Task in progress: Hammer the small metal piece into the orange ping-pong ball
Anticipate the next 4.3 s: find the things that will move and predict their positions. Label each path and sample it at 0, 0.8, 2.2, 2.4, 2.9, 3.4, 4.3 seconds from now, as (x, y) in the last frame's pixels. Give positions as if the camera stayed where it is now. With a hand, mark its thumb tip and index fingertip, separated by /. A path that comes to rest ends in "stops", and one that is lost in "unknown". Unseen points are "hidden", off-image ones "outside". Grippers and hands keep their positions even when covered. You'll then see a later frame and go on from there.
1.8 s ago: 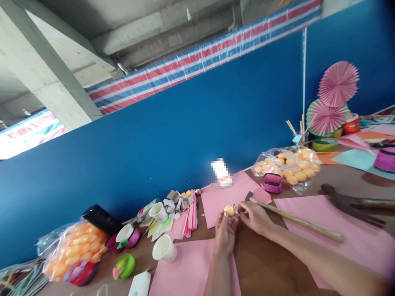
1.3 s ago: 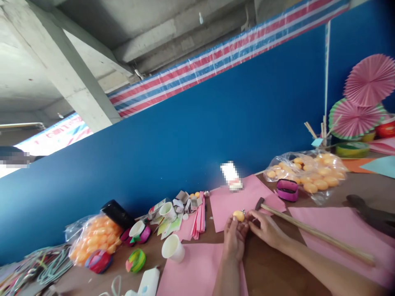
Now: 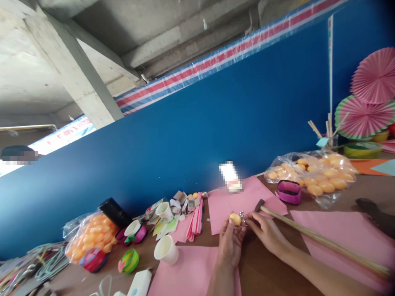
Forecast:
left hand: (232, 220)/(234, 214) (234, 220)/(232, 213) (239, 223)/(234, 212) stops

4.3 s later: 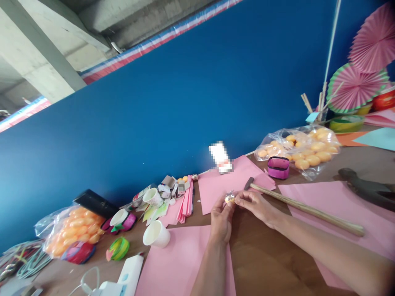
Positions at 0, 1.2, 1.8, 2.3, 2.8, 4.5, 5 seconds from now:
small hammer with light wooden handle: (301, 206) (301, 206) (301, 206) (301, 206) (301, 206) (262, 192) (270, 192)
left hand: (231, 203)/(226, 190) (232, 202)/(227, 190) (233, 203)/(228, 191) (233, 202)/(229, 190) (231, 201)/(229, 191) (218, 197)/(223, 197) (220, 198)/(224, 198)
right hand: (236, 199)/(237, 204) (236, 201)/(237, 203) (237, 201)/(237, 204) (236, 199)/(238, 200) (236, 200)/(236, 199) (251, 177)/(249, 174) unknown

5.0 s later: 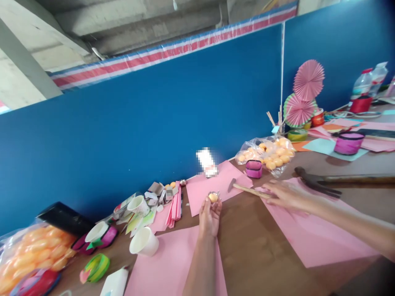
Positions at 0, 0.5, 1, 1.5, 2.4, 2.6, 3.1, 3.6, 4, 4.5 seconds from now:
small hammer with light wooden handle: (250, 189) (255, 189) (249, 198) (246, 207) (245, 205) (246, 205) (245, 206) (244, 208) (245, 209) (244, 212)

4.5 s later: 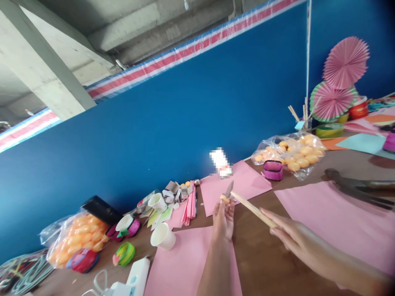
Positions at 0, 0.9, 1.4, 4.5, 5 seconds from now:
small hammer with light wooden handle: (262, 216) (262, 213) (264, 211) (265, 198) hidden
right hand: (276, 226)/(264, 208) (277, 226)/(265, 208) (278, 222)/(267, 207) (287, 212)/(270, 198) unknown

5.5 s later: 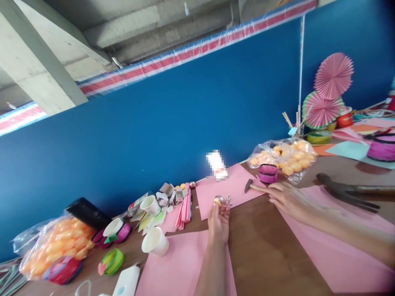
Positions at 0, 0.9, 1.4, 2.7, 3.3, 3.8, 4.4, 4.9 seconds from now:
orange ping-pong ball: (218, 201) (219, 202) (225, 202) (230, 202) stops
left hand: (216, 202)/(219, 201) (216, 202)/(219, 201) (224, 203)/(221, 197) (232, 205)/(227, 196) stops

